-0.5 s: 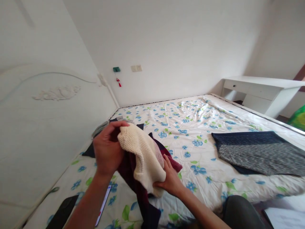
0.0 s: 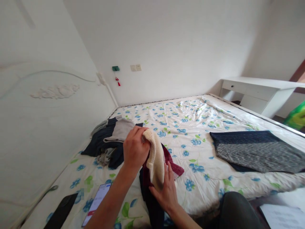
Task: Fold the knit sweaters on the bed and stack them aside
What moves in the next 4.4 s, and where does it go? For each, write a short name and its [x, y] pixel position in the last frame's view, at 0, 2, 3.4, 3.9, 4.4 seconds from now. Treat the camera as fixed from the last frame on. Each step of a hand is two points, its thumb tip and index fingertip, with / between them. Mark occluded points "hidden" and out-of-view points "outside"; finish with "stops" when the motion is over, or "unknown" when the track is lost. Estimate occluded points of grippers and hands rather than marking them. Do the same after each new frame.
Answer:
cream, burgundy and navy striped sweater: [156, 167] [157, 179] hidden [166, 174] [168, 172]
left hand: [146, 138]/[151, 133] [136, 190]/[140, 174] unknown
right hand: [152, 187]/[165, 164] [190, 185]/[190, 176] unknown

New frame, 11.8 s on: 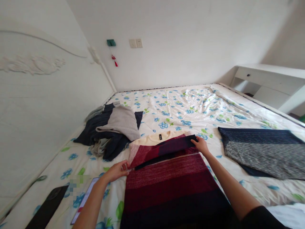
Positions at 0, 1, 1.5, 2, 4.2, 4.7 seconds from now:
cream, burgundy and navy striped sweater: [168, 177] [169, 176] [170, 172] [172, 160] stops
left hand: [127, 172]/[127, 169] [135, 146]/[134, 146] [137, 139]/[134, 137] [145, 138]/[140, 138] [143, 133]/[141, 136] [144, 128]/[142, 126]
right hand: [192, 141]/[192, 140] [190, 144]/[193, 141] [191, 132]/[192, 127] [194, 134]/[197, 135] [194, 130]/[196, 130] [187, 123]/[190, 121]

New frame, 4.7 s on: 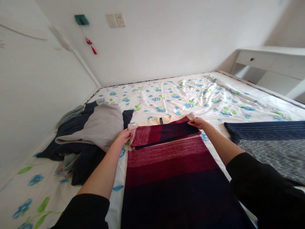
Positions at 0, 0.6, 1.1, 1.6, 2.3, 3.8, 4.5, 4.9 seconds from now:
cream, burgundy and navy striped sweater: [172, 169] [174, 192] [175, 202] [178, 206] [178, 209] [178, 204] [175, 201] [175, 201]
left hand: [135, 131]/[132, 129] [116, 187]/[114, 184] [121, 205]/[115, 195] [113, 219]/[112, 199] outside [123, 204]/[122, 194] [146, 170]/[142, 158] [132, 173]/[128, 162]
right hand: [188, 120]/[191, 118] [223, 162]/[221, 164] [219, 177]/[218, 163] [229, 183]/[226, 174] outside [220, 176]/[222, 168] [167, 170]/[168, 156] [199, 155]/[200, 145]

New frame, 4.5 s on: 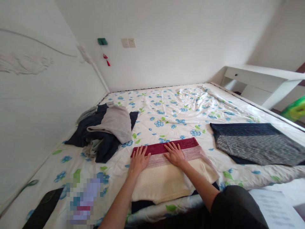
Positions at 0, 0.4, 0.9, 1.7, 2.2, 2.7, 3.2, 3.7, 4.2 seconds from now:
left hand: [149, 154]/[146, 147] [138, 156]/[135, 149] [157, 153]/[157, 145] [155, 165]/[156, 155] [142, 174]/[140, 163] [154, 199]/[160, 193] [156, 207]/[160, 207] [164, 177]/[165, 166] [150, 175]/[149, 163]
right hand: [165, 153]/[165, 145] [188, 145]/[190, 139] [162, 152]/[162, 145] [166, 164]/[166, 153] [192, 163]/[192, 153] [197, 189]/[193, 185] [193, 196]/[192, 196] [170, 178]/[167, 166] [195, 162]/[197, 153]

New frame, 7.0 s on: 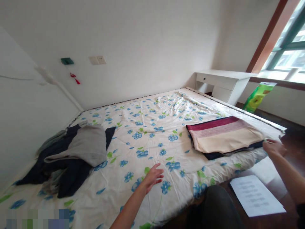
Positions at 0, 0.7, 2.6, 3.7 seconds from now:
light grey ribbed sweater: [86, 144] [86, 144] [129, 165] [120, 166]
left hand: [164, 169]/[161, 164] [88, 182]/[87, 176] outside/[2, 155] unknown

